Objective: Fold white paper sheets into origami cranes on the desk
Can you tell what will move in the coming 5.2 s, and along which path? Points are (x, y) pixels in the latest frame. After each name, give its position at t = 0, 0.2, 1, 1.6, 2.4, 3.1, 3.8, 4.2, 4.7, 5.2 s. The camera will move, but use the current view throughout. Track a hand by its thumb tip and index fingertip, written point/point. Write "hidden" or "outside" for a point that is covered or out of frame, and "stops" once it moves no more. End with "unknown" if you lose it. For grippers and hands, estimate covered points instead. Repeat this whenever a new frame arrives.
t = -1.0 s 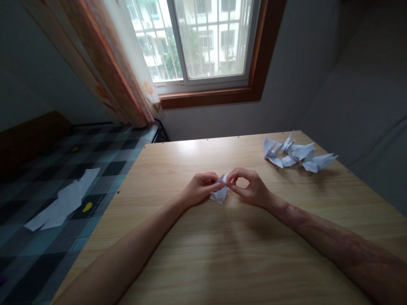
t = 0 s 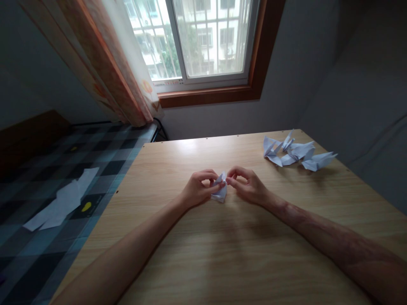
white origami crane: (220, 189) (220, 190) (219, 189) (219, 188) (219, 190) (217, 191) (218, 191) (219, 192) (217, 186) (218, 179)
left hand: (226, 185)/(221, 188) (227, 186)/(222, 189) (225, 182)/(223, 185) (223, 182)/(224, 183) (224, 183)/(222, 186) (223, 181)/(220, 186) (224, 182)/(220, 186) (223, 182)/(219, 185) (221, 177)/(217, 182) (215, 171)/(214, 173)

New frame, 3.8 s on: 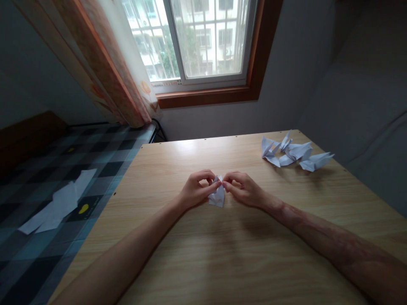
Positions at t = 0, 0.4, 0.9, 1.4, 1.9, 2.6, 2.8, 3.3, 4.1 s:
white origami crane: (217, 192) (217, 193) (216, 187) (217, 180) (233, 171) (222, 177) (226, 174) (280, 169) (242, 173)
left hand: (223, 183)/(219, 187) (222, 183)/(218, 186) (220, 178)/(215, 183) (214, 172)/(213, 173) (219, 177)/(219, 174) (219, 179)/(219, 182) (219, 177)/(219, 181) (220, 181)/(220, 182) (224, 192)/(230, 179)
right hand: (223, 184)/(226, 191) (224, 185)/(228, 190) (221, 187)/(222, 188) (223, 183)/(223, 184) (237, 173)/(236, 175) (228, 181)/(227, 182) (231, 178)/(231, 179) (286, 175)/(286, 175) (247, 179)/(250, 180)

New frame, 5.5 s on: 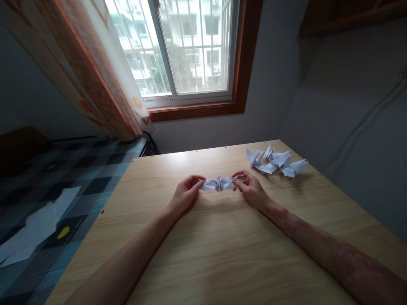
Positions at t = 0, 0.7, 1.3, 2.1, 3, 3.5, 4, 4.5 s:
white origami crane: (219, 184) (218, 184) (275, 181) (245, 181) (210, 193) stops
left hand: (206, 182)/(205, 181) (203, 178)/(201, 180) (207, 184)/(207, 183) (216, 192)/(215, 189) (211, 190)/(215, 185) (211, 189)/(213, 186) (208, 189)/(209, 193) (210, 189)/(208, 189)
right hand: (231, 180)/(232, 178) (233, 178)/(232, 178) (282, 181)/(282, 180) (254, 184)/(253, 186) (213, 191)/(217, 187) (214, 190)/(215, 192) (213, 195)/(212, 194) (214, 193)/(212, 194)

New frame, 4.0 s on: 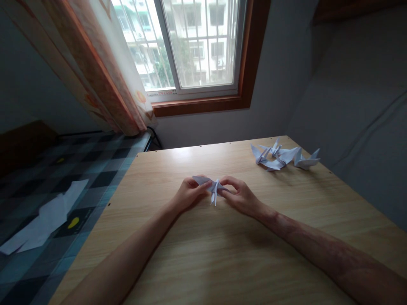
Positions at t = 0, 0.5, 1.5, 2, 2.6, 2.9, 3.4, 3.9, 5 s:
left hand: (212, 184)/(213, 189) (214, 184)/(212, 184) (211, 187)/(219, 183) (215, 184)/(219, 182) (217, 188)/(221, 181) (217, 188)/(222, 185) (217, 186)/(218, 188) (219, 190)/(220, 191) (214, 181)/(215, 187)
right hand: (217, 190)/(216, 190) (218, 188)/(216, 190) (218, 188)/(224, 188) (217, 189)/(219, 186) (219, 186)/(220, 185) (219, 186)/(222, 183) (219, 186)/(221, 187) (219, 184)/(219, 186) (221, 181)/(223, 180)

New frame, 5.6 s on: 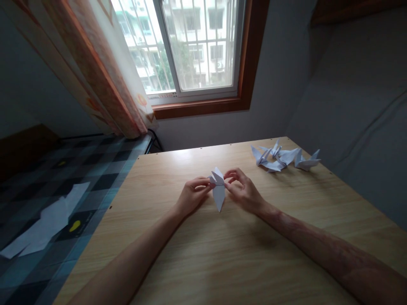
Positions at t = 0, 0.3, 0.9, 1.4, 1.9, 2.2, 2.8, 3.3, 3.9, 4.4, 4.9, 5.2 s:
white origami crane: (218, 186) (220, 187) (299, 175) (296, 171) (299, 172) (299, 172) (299, 172) (299, 172) (298, 171) (288, 179) (216, 181) (212, 181)
left hand: (216, 186)/(217, 186) (218, 189)/(220, 185) (220, 193)/(222, 193) (218, 195)/(221, 193) (219, 201)/(219, 184) (222, 216)/(218, 187) (223, 218)/(219, 187) (222, 218)/(220, 187) (215, 206)/(217, 200) (213, 200)/(216, 196) (219, 185)/(218, 185) (216, 181)/(215, 185)
right hand: (224, 184)/(223, 179) (222, 185)/(223, 188) (303, 177)/(303, 179) (297, 177)/(301, 175) (291, 192)/(290, 178) (236, 205)/(230, 181) (232, 204)/(226, 182) (232, 205)/(226, 182) (294, 179)/(303, 179) (293, 175)/(294, 178) (219, 184)/(219, 186) (221, 184)/(222, 174)

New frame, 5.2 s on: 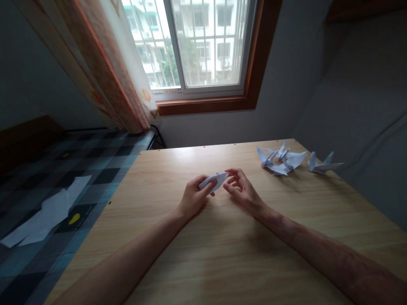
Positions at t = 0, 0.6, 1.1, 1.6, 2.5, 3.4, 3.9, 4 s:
white origami crane: (214, 181) (221, 183) (222, 187) (217, 185) (219, 182) (223, 180) stops
left hand: (219, 182)/(217, 186) (221, 187)/(219, 182) (222, 189)/(222, 183) (216, 182)/(214, 179) (217, 182)/(214, 178) (221, 187)/(220, 176) stops
right hand: (223, 185)/(225, 174) (226, 183)/(224, 177) (227, 187)/(229, 187) (225, 184)/(228, 187) (231, 177)/(233, 173) (228, 178)/(227, 174) (231, 177)/(229, 176) (231, 178)/(229, 177)

